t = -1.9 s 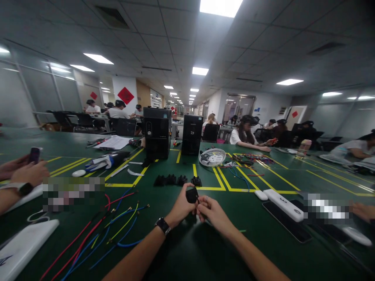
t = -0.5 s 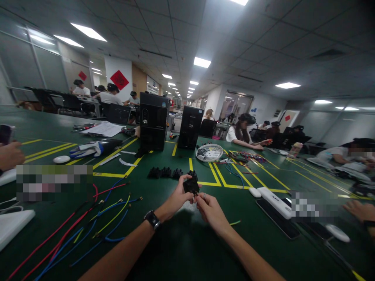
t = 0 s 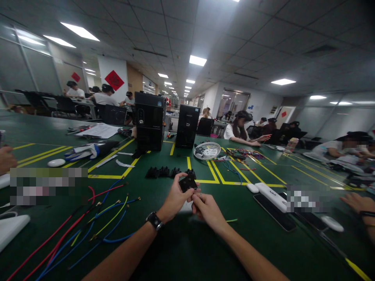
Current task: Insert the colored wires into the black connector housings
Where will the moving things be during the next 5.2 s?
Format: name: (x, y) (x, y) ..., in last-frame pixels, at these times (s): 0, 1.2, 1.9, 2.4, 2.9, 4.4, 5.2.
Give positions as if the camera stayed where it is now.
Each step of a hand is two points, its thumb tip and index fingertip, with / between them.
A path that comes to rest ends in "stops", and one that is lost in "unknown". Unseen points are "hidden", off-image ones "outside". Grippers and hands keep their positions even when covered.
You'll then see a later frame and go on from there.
black connector housing: (187, 183) (186, 185) (183, 189) (181, 186) (181, 193) (201, 174) (201, 174)
yellow-green wire: (195, 197) (192, 198) (190, 201) (191, 198) (193, 195) (191, 204) (140, 199)
bunch of colored wires: (88, 223) (88, 223) (88, 223) (88, 223) (88, 223) (88, 223) (98, 228)
left hand: (195, 188)/(188, 175) (181, 174)/(190, 175) (180, 180)/(186, 181) (179, 177)/(187, 178) (181, 176)/(183, 182) (158, 179)/(158, 173) (108, 205)/(111, 194)
right hand: (192, 194)/(189, 203) (191, 194)/(191, 206) (187, 197)/(187, 210) (191, 195)/(190, 209) (192, 195)/(187, 197) (194, 207)/(191, 202) (143, 202)/(142, 196)

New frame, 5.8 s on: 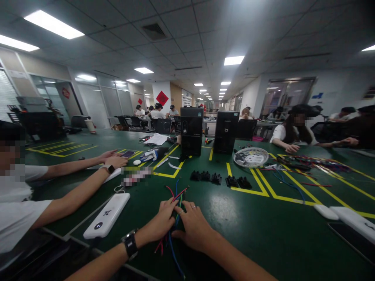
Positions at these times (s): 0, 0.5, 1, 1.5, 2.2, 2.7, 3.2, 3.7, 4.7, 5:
black connector housing: (196, 176) (196, 176) (196, 176) (196, 176) (193, 182) (199, 185) (208, 183) (211, 185) (211, 189) (211, 189)
yellow-green wire: hidden hidden outside (335, 280) stops
bunch of colored wires: (174, 219) (255, 242) (311, 253) (301, 239) stops
short blue wire: hidden hidden (295, 201) (275, 194) (240, 180) (223, 190) (217, 196) (215, 197) (214, 199) hidden
left hand: (172, 218)/(180, 200) (255, 255)/(253, 224) (310, 238)/(297, 208) (206, 175)/(204, 167) (197, 183)/(194, 177) (206, 191)/(204, 183) (212, 189)/(210, 175) (212, 195)/(212, 177) (214, 196)/(213, 181) (214, 196)/(211, 181)
right hand: (173, 238)/(173, 207) (261, 269)/(247, 237) (311, 203)/(310, 204) (301, 186)/(302, 188) (240, 181)/(241, 185) (224, 192)/(221, 195) (218, 197)/(215, 202) (214, 198)/(211, 203) (213, 202)/(209, 208) (212, 200)/(209, 207)

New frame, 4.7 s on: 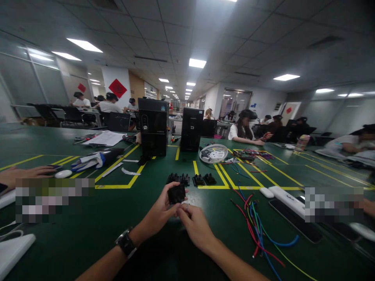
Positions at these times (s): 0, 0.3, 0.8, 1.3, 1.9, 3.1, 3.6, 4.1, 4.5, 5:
short blue wire: (180, 206) hidden hidden hidden hidden (179, 208) hidden hidden hidden (187, 198)
left hand: (180, 203)/(179, 185) (180, 203)/(177, 185) (179, 201)/(177, 184) (181, 201)/(176, 182) (180, 179)/(187, 182) (176, 182)/(180, 185) (174, 180)/(179, 183) (174, 183)/(179, 184) (172, 183)/(178, 184) (169, 180)/(172, 185)
right hand: (179, 210)/(175, 218) (178, 208)/(174, 218) (179, 209)/(174, 218) (180, 208)/(174, 218) (180, 208)/(176, 217) (180, 204)/(178, 217) (179, 204)/(179, 218) (178, 205)/(177, 219) (176, 207)/(177, 220) (187, 200)/(183, 209)

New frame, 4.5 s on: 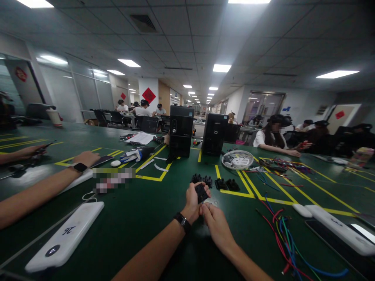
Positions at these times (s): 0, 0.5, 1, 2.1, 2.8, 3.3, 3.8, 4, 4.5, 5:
black connector housing: (201, 193) (198, 191) (175, 178) stops
black connector housing: (196, 178) (196, 178) (196, 178) (198, 191) (195, 196) (197, 195) (199, 197) (197, 198) (199, 195) (200, 194)
short blue wire: hidden (212, 198) (292, 222) hidden hidden hidden hidden hidden hidden hidden
short red wire: hidden hidden hidden (257, 218) (202, 206) (203, 208) (205, 208) (202, 208) (206, 204) (205, 203)
left hand: (199, 182)/(204, 184) (196, 179)/(198, 184) (175, 166)/(177, 174) (202, 198)/(204, 185) (202, 208)/(203, 186) (199, 208)/(203, 187) (204, 205)/(206, 188) (202, 203)/(204, 189) (202, 196)/(201, 185) (203, 195)/(202, 184)
right hand: (203, 204)/(203, 216) (212, 200)/(208, 207) (293, 221)/(299, 232) (252, 201)/(252, 203) (203, 205)/(204, 210) (203, 208)/(204, 213) (202, 210)/(204, 214) (201, 210)/(202, 215) (204, 202)/(204, 214) (204, 200)/(206, 217)

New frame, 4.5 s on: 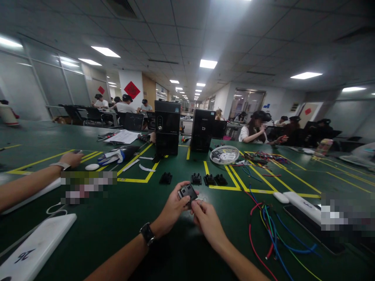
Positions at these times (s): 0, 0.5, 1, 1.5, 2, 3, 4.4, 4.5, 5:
black connector housing: (187, 194) (189, 193) (190, 195) (191, 194) (190, 192) (187, 196) (187, 189) (182, 187) (190, 204)
short red wire: (194, 203) (193, 202) (193, 205) (195, 205) (193, 205) (190, 209) (189, 209) (191, 209) (200, 210)
left hand: (190, 195)/(189, 184) (191, 194)/(189, 183) (192, 197)/(191, 183) (193, 196)/(190, 182) (185, 176)/(194, 182) (185, 179)/(190, 177) (183, 173)/(190, 169) (176, 170)/(183, 166) (199, 187)/(205, 195)
right hand: (192, 201)/(192, 213) (192, 199)/(194, 216) (193, 204)/(193, 217) (195, 206)/(192, 218) (193, 205)/(191, 216) (191, 210)/(189, 224) (190, 210)/(190, 223) (190, 210)/(190, 223) (202, 205)/(206, 221)

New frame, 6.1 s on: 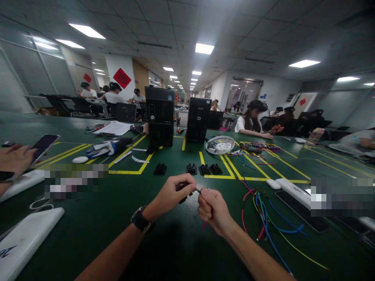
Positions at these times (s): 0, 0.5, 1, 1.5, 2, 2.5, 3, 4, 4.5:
black connector housing: (183, 192) (183, 190) (186, 200) (187, 204) (189, 204) (185, 191) (192, 198) (189, 203) (154, 172)
short red wire: (201, 194) (201, 190) (202, 190) (203, 189) (204, 191) (201, 187) (203, 187) (242, 180) hidden
left hand: (196, 186)/(196, 191) (195, 184)/(195, 190) (197, 186)/(195, 194) (200, 188)/(198, 195) (199, 187)/(199, 197) (196, 186)/(197, 187) (199, 185)/(199, 195) (196, 187)/(195, 189) (158, 164)/(155, 159)
right hand: (203, 190)/(206, 206) (201, 192)/(194, 192) (202, 192)/(198, 188) (204, 190)/(203, 192) (203, 193)/(200, 189) (203, 188)/(198, 189) (201, 190)/(198, 184) (243, 180)/(240, 179) (247, 191)/(243, 186)

